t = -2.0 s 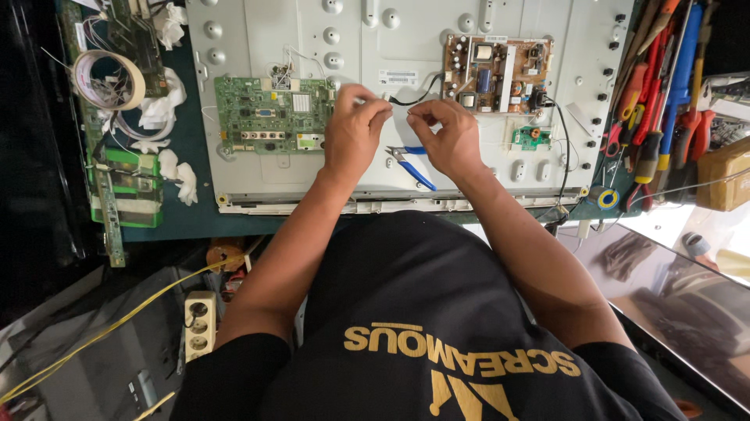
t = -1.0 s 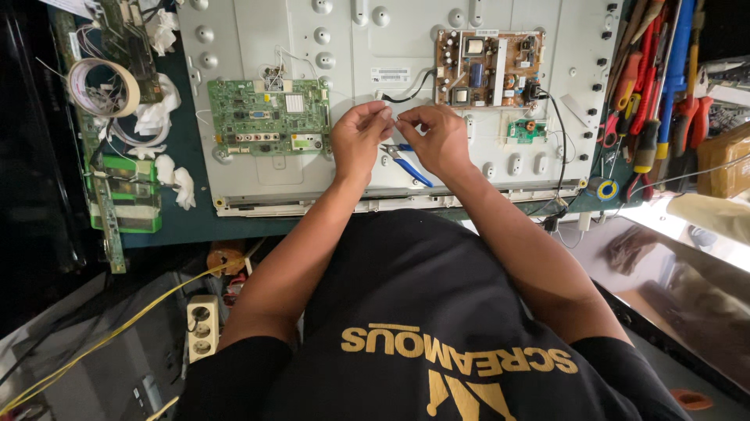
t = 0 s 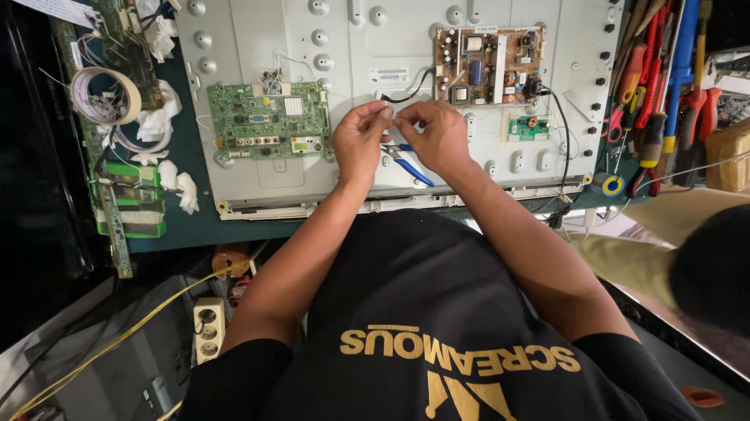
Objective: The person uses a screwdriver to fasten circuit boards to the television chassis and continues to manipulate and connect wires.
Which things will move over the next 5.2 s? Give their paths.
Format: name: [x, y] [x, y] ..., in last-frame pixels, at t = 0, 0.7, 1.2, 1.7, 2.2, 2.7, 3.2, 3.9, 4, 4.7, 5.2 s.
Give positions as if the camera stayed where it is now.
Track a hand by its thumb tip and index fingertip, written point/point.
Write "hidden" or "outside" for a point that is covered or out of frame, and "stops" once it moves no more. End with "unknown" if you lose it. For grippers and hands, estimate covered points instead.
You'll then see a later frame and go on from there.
right hand: [400, 125]/[402, 123] [398, 118]/[396, 112] [398, 116]/[397, 114] [411, 115]/[409, 108] [405, 127]/[403, 119] stops

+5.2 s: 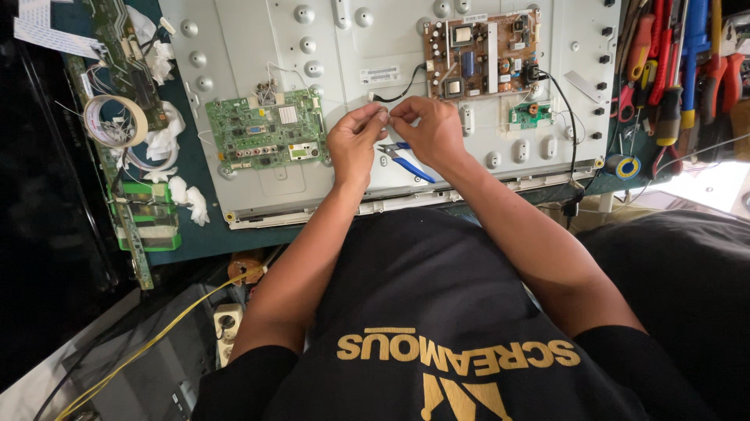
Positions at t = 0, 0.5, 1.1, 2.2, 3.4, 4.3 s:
right hand: [395, 127]/[395, 122] [395, 128]/[397, 119] [394, 126]/[392, 114] [394, 105]/[381, 110] [394, 112]/[392, 102] [395, 106]/[394, 107]

